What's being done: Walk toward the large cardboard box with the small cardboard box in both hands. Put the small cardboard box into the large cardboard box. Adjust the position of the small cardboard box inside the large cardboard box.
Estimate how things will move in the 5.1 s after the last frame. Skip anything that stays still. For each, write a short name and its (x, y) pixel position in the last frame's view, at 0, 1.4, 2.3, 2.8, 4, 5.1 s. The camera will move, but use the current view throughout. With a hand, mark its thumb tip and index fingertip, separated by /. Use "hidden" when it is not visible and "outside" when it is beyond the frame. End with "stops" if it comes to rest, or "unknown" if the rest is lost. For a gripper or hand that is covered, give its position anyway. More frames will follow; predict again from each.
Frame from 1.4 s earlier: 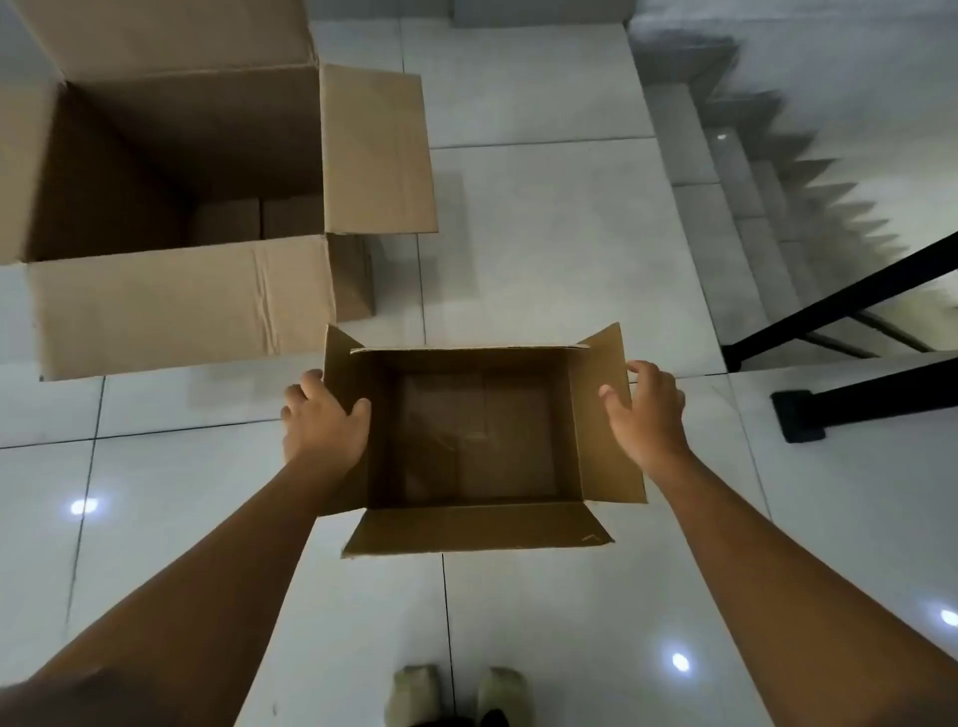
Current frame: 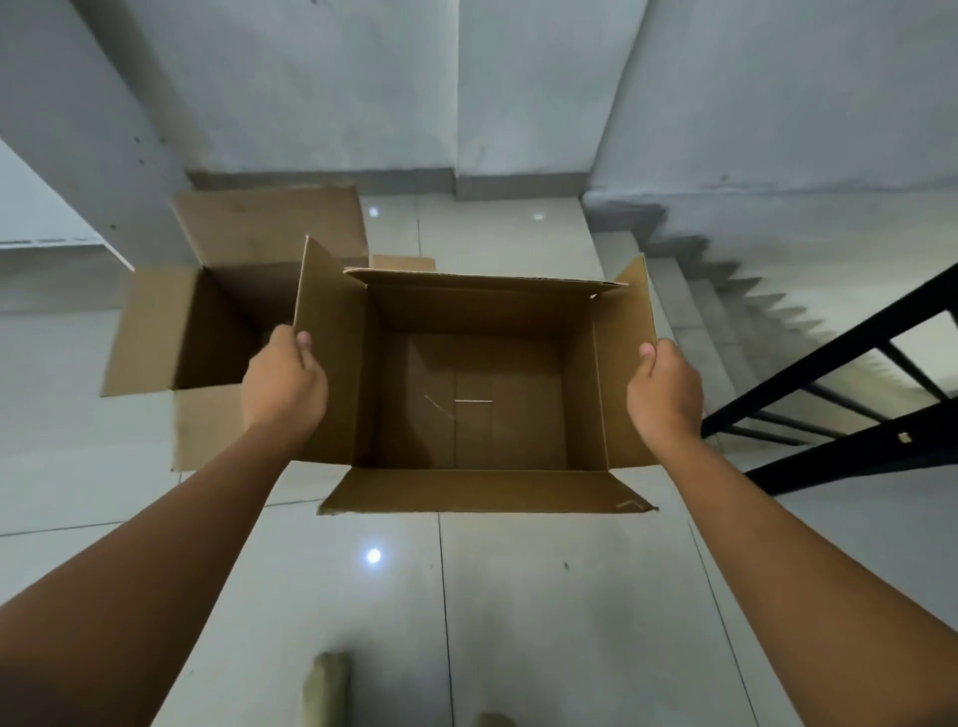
small cardboard box: (476, 387) (254, 309) (279, 342) (272, 338) (271, 278) (259, 201)
large cardboard box: (247, 322) (247, 322) (247, 322) (266, 328) (271, 275) (262, 205)
left hand: (298, 328)/(301, 344) (124, 281)/(128, 295) (182, 334)/(176, 330) (218, 369)/(185, 355) (201, 310)/(161, 310) (198, 223)/(173, 224)
right hand: (652, 343)/(645, 354) (356, 276)/(360, 287) (364, 324)/(372, 319) (332, 353)/(378, 339) (360, 297)/(381, 282) (336, 206)/(342, 213)

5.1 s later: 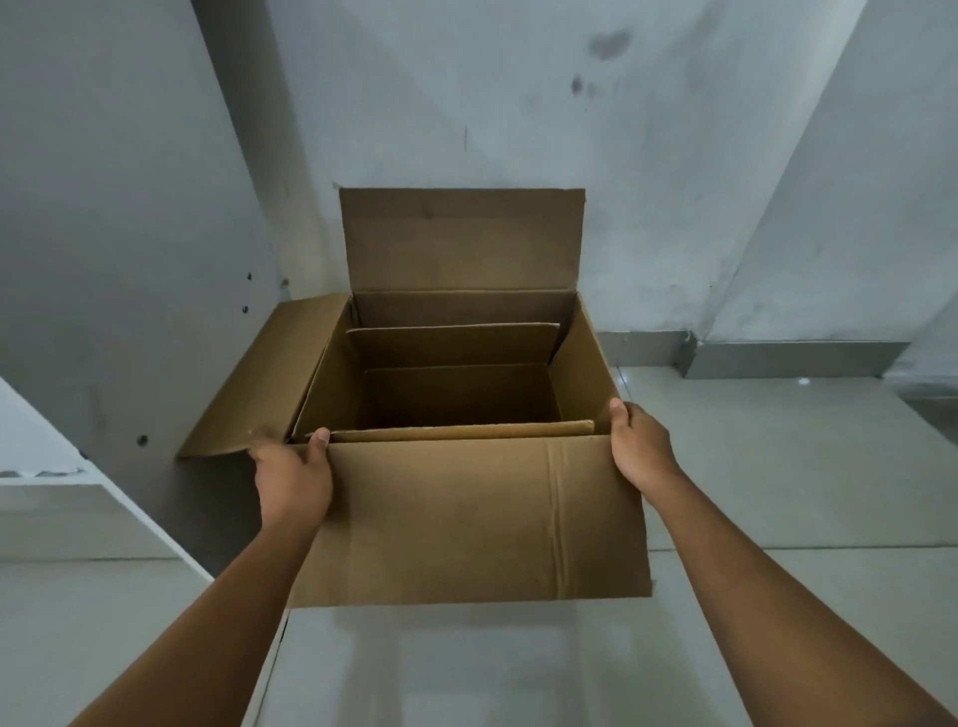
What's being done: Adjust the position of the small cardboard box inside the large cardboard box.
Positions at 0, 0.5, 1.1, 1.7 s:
small cardboard box: (457, 384) (463, 365) (425, 363) (383, 342)
large cardboard box: (461, 393) (464, 365) (429, 364) (378, 346)
left hand: (322, 429)/(268, 425) (348, 407)/(276, 391) (308, 411)/(248, 383) (286, 392)/(276, 381)
right hand: (617, 397)/(607, 408) (628, 386)/(623, 391) (564, 368)/(565, 374) (507, 344)/(510, 360)

